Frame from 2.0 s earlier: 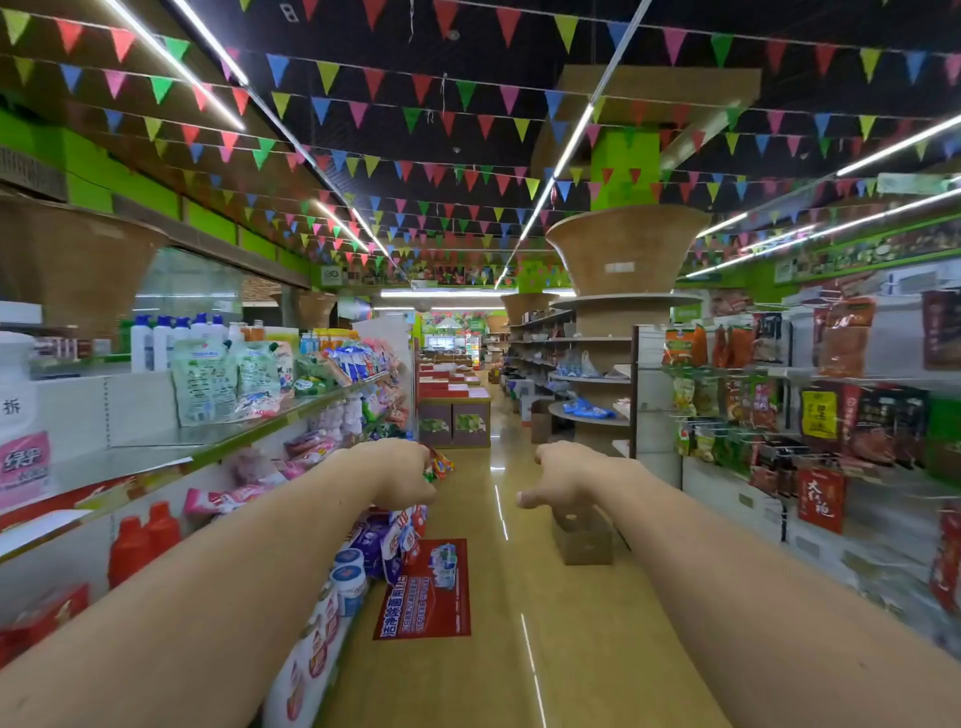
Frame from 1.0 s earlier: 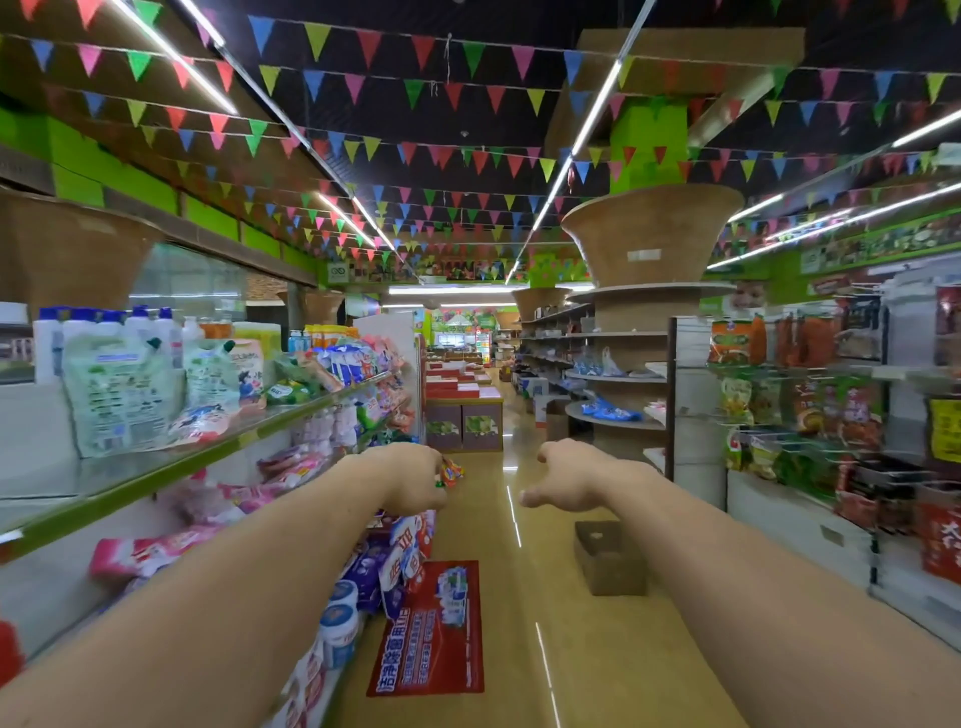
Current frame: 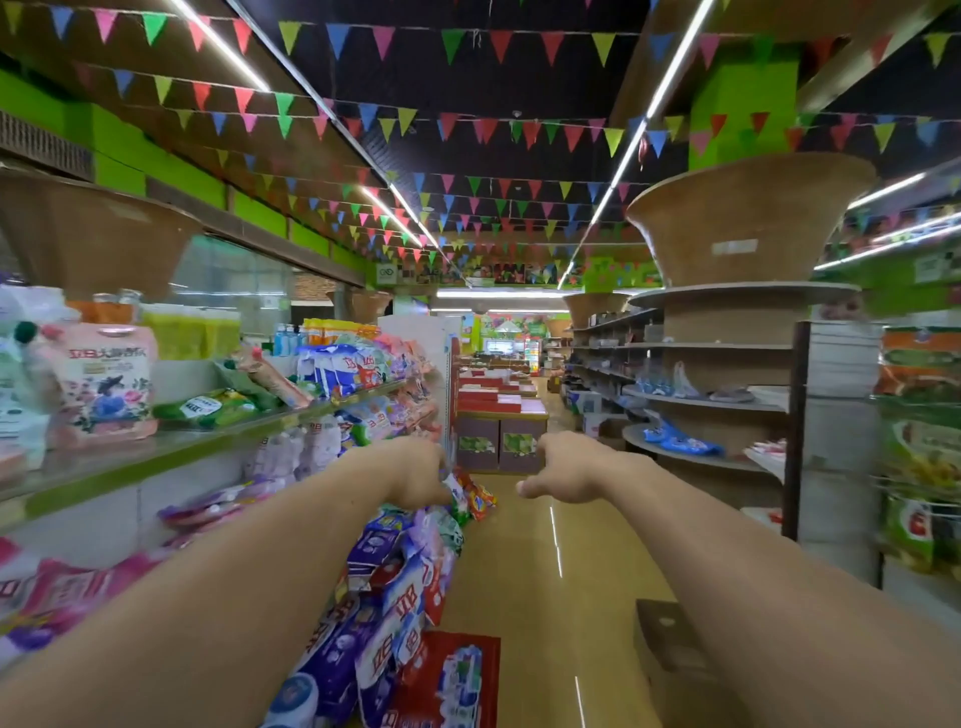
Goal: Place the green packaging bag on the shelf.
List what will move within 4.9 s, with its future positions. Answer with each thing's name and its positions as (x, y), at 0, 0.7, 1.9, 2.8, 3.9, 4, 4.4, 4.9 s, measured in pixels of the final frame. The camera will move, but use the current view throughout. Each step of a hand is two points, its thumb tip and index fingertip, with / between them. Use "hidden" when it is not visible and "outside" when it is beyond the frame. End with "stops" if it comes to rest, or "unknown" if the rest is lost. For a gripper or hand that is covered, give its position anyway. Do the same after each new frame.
green spouted detergent pouch: hidden (308, 388) (308, 388) (315, 382) (310, 374) (310, 374) (315, 367) (318, 369)
left hand: (453, 488)/(438, 467) (441, 418)/(430, 409) (336, 383)/(324, 379) (289, 372)/(276, 371) (292, 351)/(291, 356) stops
right hand: (510, 485)/(536, 450) (468, 413)/(478, 404) (359, 380)/(356, 374) (304, 393)/(309, 389) (322, 358)/(320, 360) (322, 357)/(321, 358) (329, 354)/(336, 357) (331, 354)/(343, 363)

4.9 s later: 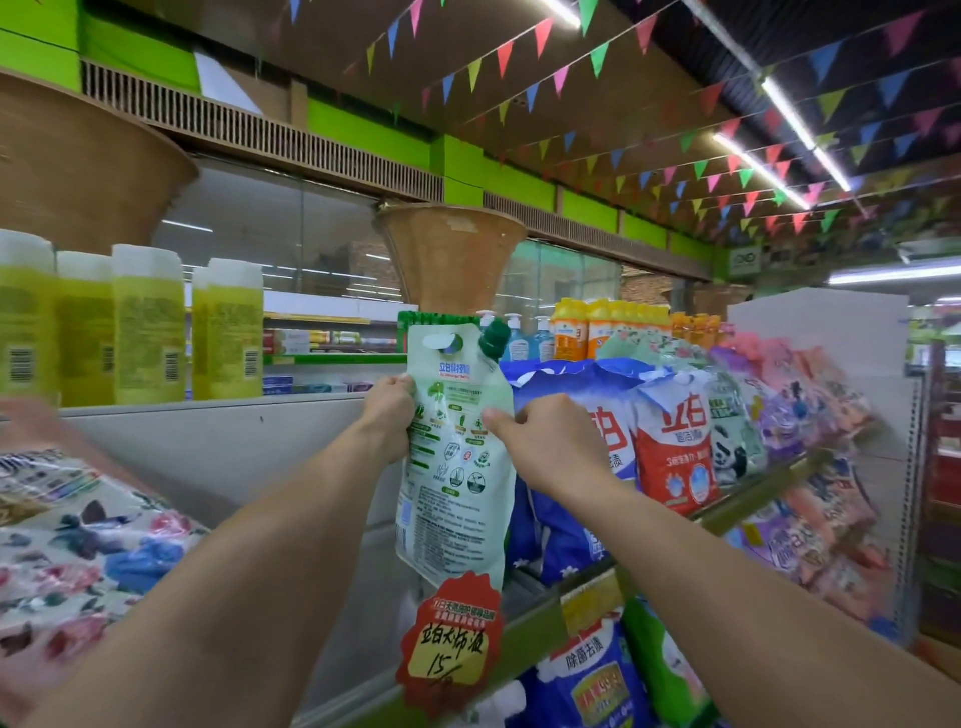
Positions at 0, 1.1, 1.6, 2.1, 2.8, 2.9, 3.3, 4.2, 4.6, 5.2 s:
green spouted detergent pouch: hidden hidden hidden hidden outside outside outside outside outside (401, 348)
pink spouted detergent pouch: (83, 555) (83, 555) (53, 612) (156, 570) (212, 516) (188, 520) (105, 520) (94, 486) stops
left hand: (413, 379)/(425, 388) (193, 353)/(204, 367) outside outside/(5, 397) outside outside outside outside/(2, 488) outside (313, 267)/(323, 275)
right hand: (487, 407)/(532, 450) (265, 466)/(332, 418) outside (32, 518)/(56, 509) (163, 434)/(163, 487) (143, 433)/(136, 491) (25, 426)/(56, 484) outside (22, 348)/(34, 491) (456, 245)/(461, 306)

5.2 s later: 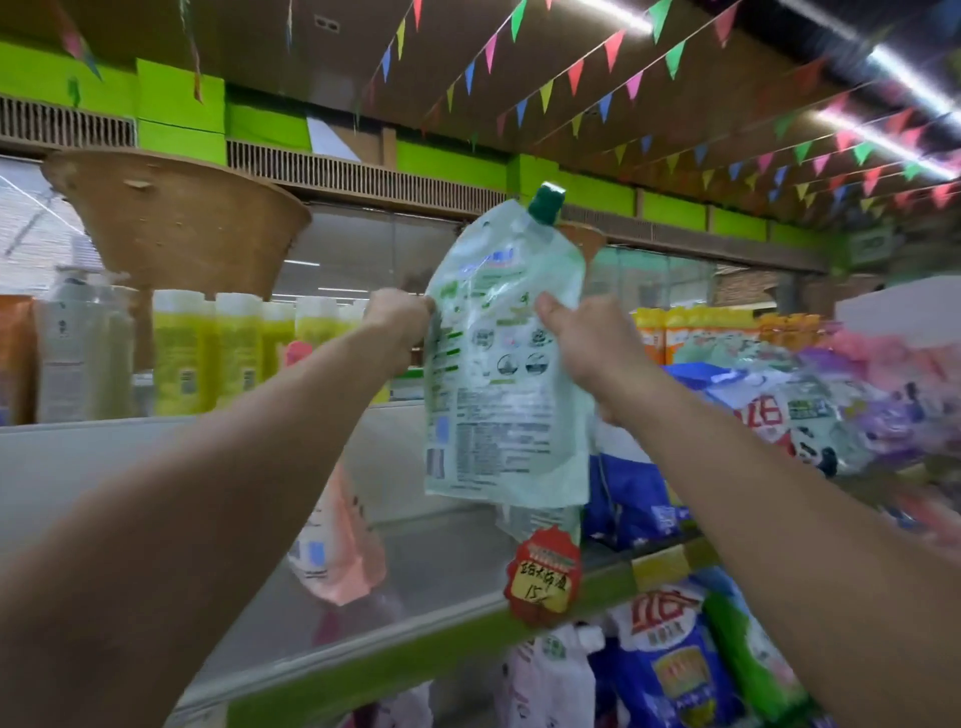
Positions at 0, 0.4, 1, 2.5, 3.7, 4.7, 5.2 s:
green spouted detergent pouch: (503, 360) (486, 428) (483, 453) (493, 445) stops
green spouted detergent pouch: outside outside outside outside (72, 499) (215, 447) (485, 403)
left hand: (434, 306)/(441, 311) (432, 359)/(445, 373) (441, 411)/(458, 418) outside outside (164, 395)/(176, 408) (419, 361)/(411, 374)
right hand: (535, 290)/(540, 329) (508, 398)/(534, 426) (500, 416)/(526, 441) outside/(13, 533) (163, 426)/(151, 458) (257, 400)/(257, 465) (531, 334)/(553, 398)

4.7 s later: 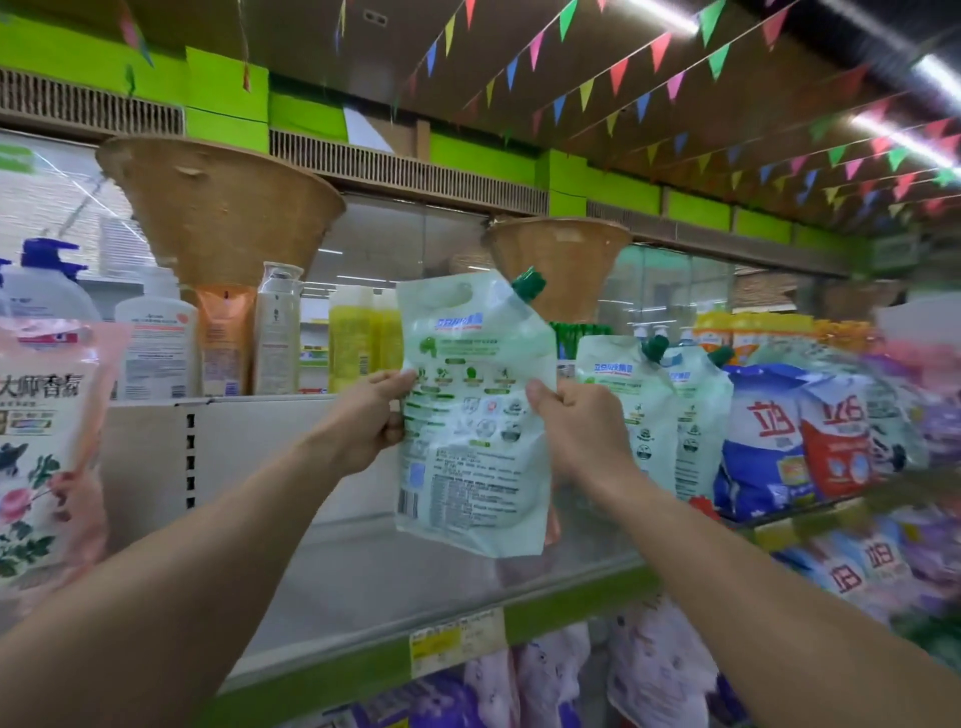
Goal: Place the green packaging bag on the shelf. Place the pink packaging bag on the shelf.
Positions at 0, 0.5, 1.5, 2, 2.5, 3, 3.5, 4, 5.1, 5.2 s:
green spouted detergent pouch: (473, 416) (659, 390) (564, 447) (575, 431) stops
pink spouted detergent pouch: (510, 439) (510, 439) (510, 439) (510, 439) (501, 442) (511, 444) (477, 443) (257, 447) (87, 491) (84, 493)
left hand: (417, 374)/(423, 384) (604, 354)/(604, 364) (551, 392)/(559, 400) (587, 385)/(589, 394) (348, 447)/(351, 458) (441, 410)/(449, 424) (425, 404)/(425, 408) (232, 387)/(240, 398) (136, 397)/(151, 408) (136, 389)/(155, 399)
right hand: (528, 380)/(546, 428) (746, 337)/(753, 386) (617, 417)/(643, 450) (632, 397)/(638, 384) (510, 434)/(526, 430) (531, 428)/(547, 464) (500, 414)/(522, 452) (296, 398)/(318, 445) (104, 458)/(126, 495) (94, 466)/(132, 495)

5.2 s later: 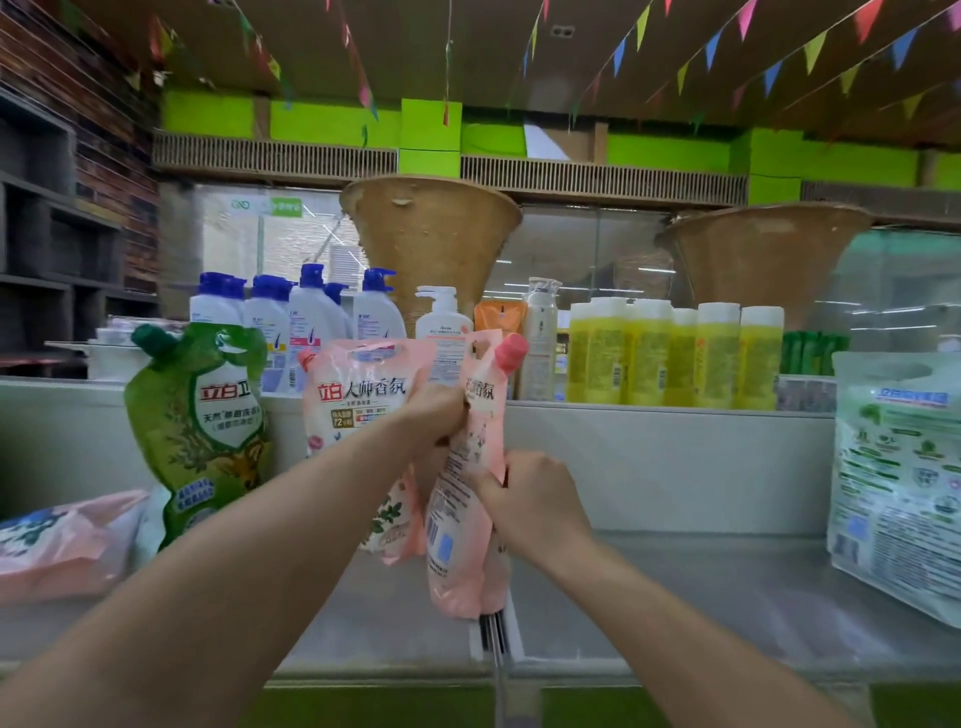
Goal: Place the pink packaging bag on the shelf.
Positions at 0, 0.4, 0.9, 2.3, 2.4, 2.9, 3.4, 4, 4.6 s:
pink spouted detergent pouch: (470, 480) (459, 508) (365, 454) stops
pink spouted detergent pouch: (365, 435) (368, 456) (380, 448) (337, 467) (334, 467) (299, 485) (341, 496) (375, 485) (412, 475)
left hand: (463, 392)/(472, 400) (394, 358)/(402, 375) (321, 404)/(318, 414) (254, 394)/(269, 406) (246, 387)/(263, 398) (273, 389)/(227, 446) (360, 341)/(366, 396) (357, 406)/(389, 434) (410, 403)/(413, 416)
right hand: (468, 457)/(487, 484) (472, 377)/(483, 355) (393, 436)/(395, 439) (414, 403)/(415, 400) (411, 400)/(410, 395) (378, 415)/(385, 410) (337, 460)/(366, 473) (371, 440)/(380, 489) (417, 434)/(425, 486)

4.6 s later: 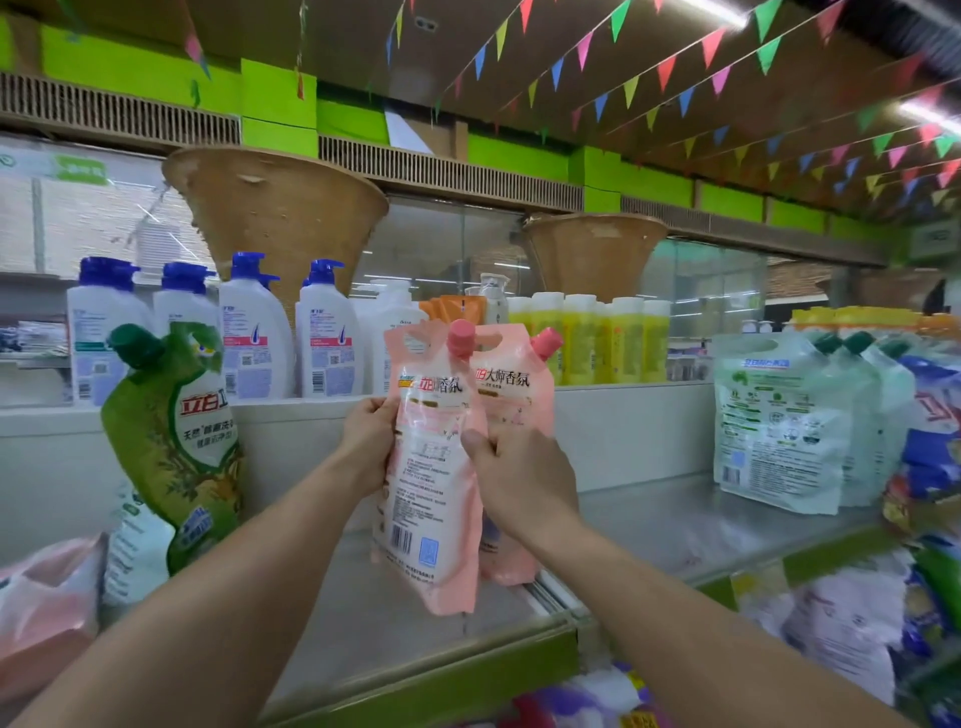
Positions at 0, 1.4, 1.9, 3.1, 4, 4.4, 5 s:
green spouted detergent pouch: (173, 458) (173, 458) (173, 458) (159, 482) (243, 482) (440, 415) (797, 422)
pink spouted detergent pouch: (515, 420) (490, 461) (490, 448) stops
pink spouted detergent pouch: (431, 468) (409, 476) (407, 454) stops
left hand: (402, 399)/(406, 411) (391, 450)/(412, 461) (346, 447)/(334, 432) (110, 445)/(130, 458) (215, 417)/(202, 439) (367, 335)/(361, 348) (703, 361)/(713, 375)
right hand: (469, 424)/(492, 470) (486, 480)/(494, 531) (487, 462)/(527, 458) (135, 489)/(197, 480) (288, 461)/(298, 514) (541, 376)/(541, 439) (905, 391)/outside

